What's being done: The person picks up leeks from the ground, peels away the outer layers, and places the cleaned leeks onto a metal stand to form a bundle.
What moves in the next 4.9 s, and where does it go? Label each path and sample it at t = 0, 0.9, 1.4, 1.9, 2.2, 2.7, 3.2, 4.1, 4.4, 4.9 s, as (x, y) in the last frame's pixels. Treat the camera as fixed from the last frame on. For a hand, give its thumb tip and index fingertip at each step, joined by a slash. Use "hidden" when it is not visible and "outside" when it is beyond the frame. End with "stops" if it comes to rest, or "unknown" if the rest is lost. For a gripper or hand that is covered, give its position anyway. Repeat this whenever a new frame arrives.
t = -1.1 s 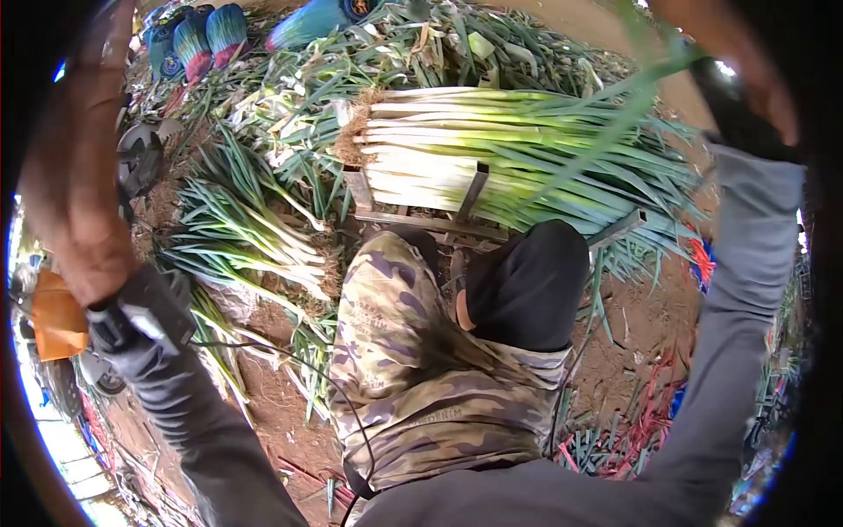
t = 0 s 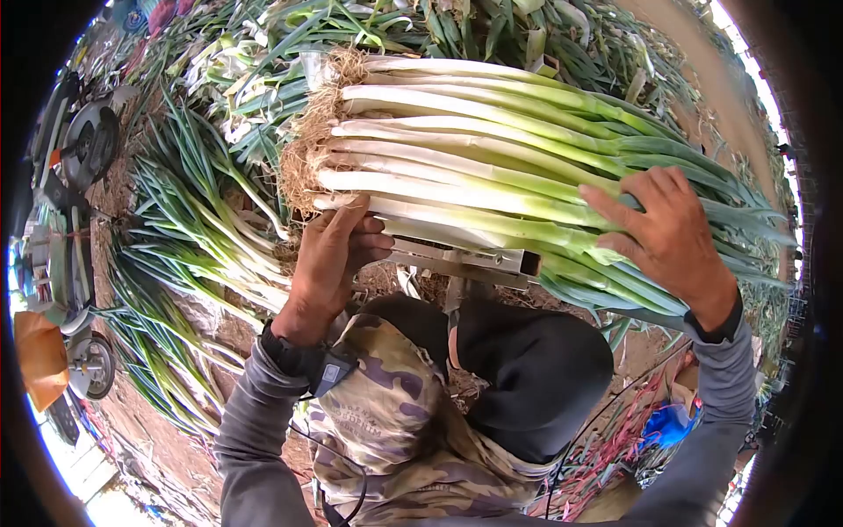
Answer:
thick peeled leek: (527, 232) (513, 216) (516, 216) hidden hidden hidden hidden hidden hidden hidden
pair of long leeks: hidden hidden hidden (180, 338) (180, 338) (180, 338) (178, 336) (173, 328) (174, 325) (175, 316)
left hand: (357, 198)/(371, 211) (385, 216)/(398, 183) (381, 218)/(397, 183) (359, 246)/(356, 209) (243, 319)/(240, 313) (255, 355)/(245, 372) (248, 355)/(244, 361) (248, 320)/(268, 308) (250, 317)/(267, 307) (236, 359)/(225, 373)
right hand: (612, 236)/(591, 190) (586, 271)/(575, 223) (593, 269)/(587, 228) (630, 271)/(624, 232) (601, 321)/(596, 282) (453, 292)/(433, 270) (446, 299)/(430, 269) (257, 303)/(266, 291) (241, 312)/(248, 309) (259, 298)/(261, 298)

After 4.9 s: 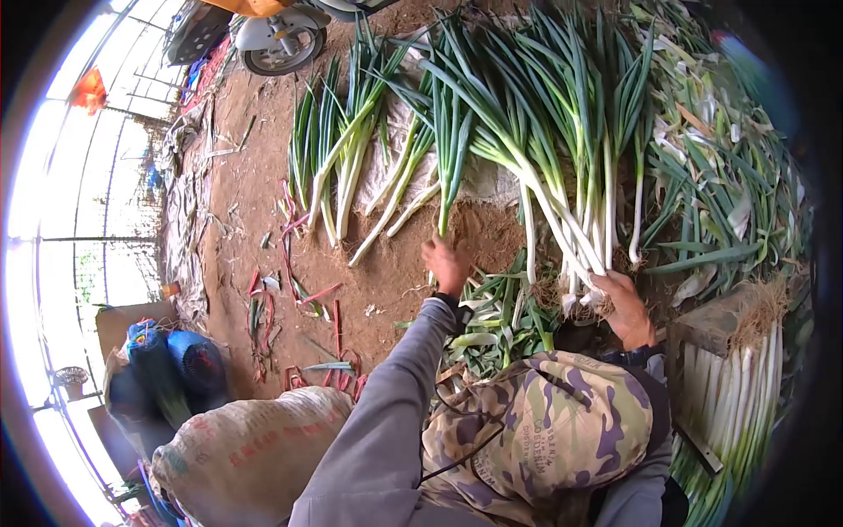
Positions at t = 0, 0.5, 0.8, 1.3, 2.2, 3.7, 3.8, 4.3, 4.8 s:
pair of long leeks: (524, 169) (552, 146) (569, 176) (571, 186) (570, 174) (580, 191) (583, 187) (601, 189) (594, 190)
slender straight leek: (448, 184) (413, 180) (312, 158) (351, 168) (351, 168) hidden hidden hidden hidden
curved leek: (435, 188) (435, 188) (435, 188) (435, 188) (456, 145) (556, 200) (560, 199) (560, 207) (556, 205)
left hand: (463, 242)/(435, 232) (410, 227)/(399, 222) (318, 201)/(312, 198) (377, 210)/(364, 192) (445, 173)/(434, 172) (581, 297)/(585, 287) (584, 300)/(588, 289) (581, 293)/(580, 287) (582, 286)/(583, 283)
right hand: (598, 279)/(590, 274) (659, 273)/(642, 266) (648, 298)/(641, 297) (638, 306)/(621, 297) (636, 307)/(616, 299) (581, 277)/(589, 280) (575, 275)/(590, 273) (616, 265)/(610, 265) (616, 272)/(608, 274)

